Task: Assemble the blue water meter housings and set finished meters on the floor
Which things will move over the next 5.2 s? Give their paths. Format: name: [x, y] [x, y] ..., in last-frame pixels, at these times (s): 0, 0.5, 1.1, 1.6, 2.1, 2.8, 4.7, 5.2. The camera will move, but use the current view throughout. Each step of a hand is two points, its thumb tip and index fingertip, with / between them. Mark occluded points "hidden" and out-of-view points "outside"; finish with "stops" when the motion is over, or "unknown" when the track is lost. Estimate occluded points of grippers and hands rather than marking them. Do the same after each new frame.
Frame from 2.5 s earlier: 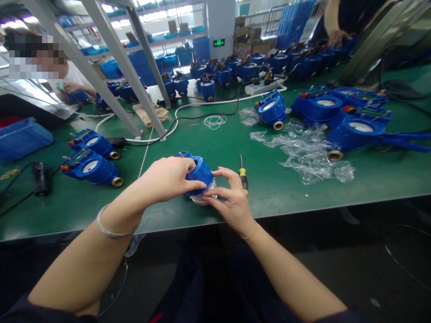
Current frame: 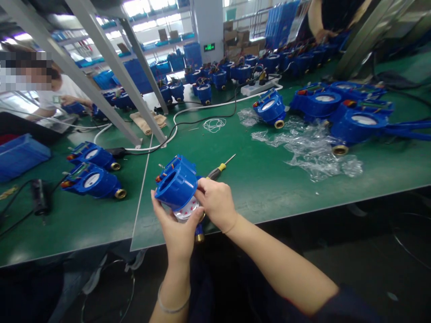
blue water meter: [181, 190] [172, 191] [176, 190] [177, 189] [179, 188] [181, 186] [196, 180] [200, 183]
left hand: [200, 202]/[156, 191] [175, 197]/[145, 190] [182, 199]/[150, 190] [181, 198]/[150, 187] [181, 198]/[153, 187] [184, 195]/[155, 183] [208, 191]/[173, 174] [216, 197]/[180, 179]
right hand: [192, 188]/[195, 195] [177, 203]/[178, 190] [185, 188]/[184, 192] [189, 184]/[187, 185] [184, 187]/[186, 191] [195, 185]/[192, 184] unknown

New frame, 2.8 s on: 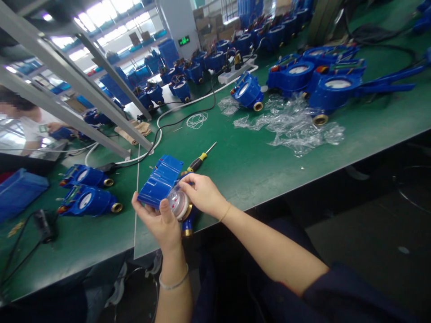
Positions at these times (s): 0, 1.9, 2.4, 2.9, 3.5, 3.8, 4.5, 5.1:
blue water meter: [165, 188] [177, 180] [183, 182] [182, 187] [183, 184] [182, 185] [179, 187] [174, 184]
left hand: [166, 197]/[140, 191] [189, 188]/[153, 179] [199, 192]/[161, 182] unknown

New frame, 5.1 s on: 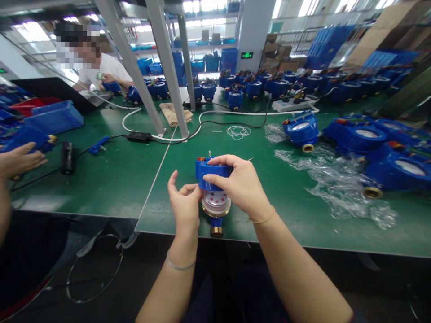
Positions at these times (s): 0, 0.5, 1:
left hand: [206, 183]/[180, 173] [187, 211]/[191, 211] [215, 219]/[195, 192]
right hand: [205, 177]/[208, 166] [211, 204]/[214, 189] [210, 215]/[210, 205]

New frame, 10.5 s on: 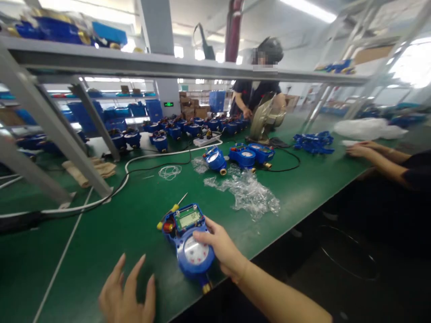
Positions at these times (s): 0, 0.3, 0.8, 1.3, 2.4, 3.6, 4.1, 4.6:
yellow and black screwdriver: [171, 212] [171, 212] [171, 212] [171, 212] [171, 212] [174, 209] [207, 221] [197, 210]
blue water meter: [192, 242] [177, 251] [179, 248] [169, 250] [179, 246] [179, 243] [179, 248] [179, 244]
left hand: [149, 280]/[142, 262] [151, 280]/[144, 261] [185, 290]/[181, 273] [164, 247]/[146, 223] [169, 251]/[158, 217] [187, 286]/[197, 272] [180, 288]/[195, 267] [188, 284]/[198, 262]
right hand: [193, 238]/[191, 220] [180, 239]/[181, 223] [190, 212]/[183, 208] [177, 243]/[177, 210] [187, 250]/[189, 214] [182, 213]/[175, 207] [214, 227]/[215, 217] [190, 236]/[192, 215]

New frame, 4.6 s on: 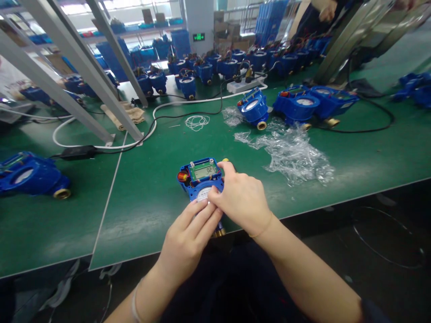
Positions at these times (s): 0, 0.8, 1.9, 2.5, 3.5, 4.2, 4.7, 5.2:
yellow and black screwdriver: [226, 161] [246, 183] [243, 245] [263, 233] [245, 242] [241, 245] [258, 266] [270, 254]
left hand: [211, 224]/[222, 209] [203, 223]/[217, 211] [203, 206]/[203, 179] [202, 206]/[205, 183] [205, 205]/[207, 181] stops
right hand: [216, 186]/[219, 166] [248, 186]/[236, 182] [244, 253]/[234, 238] [260, 243]/[247, 232] [246, 248]/[236, 236] [242, 252]/[235, 238] [252, 262]/[242, 248] [262, 248]/[256, 233]

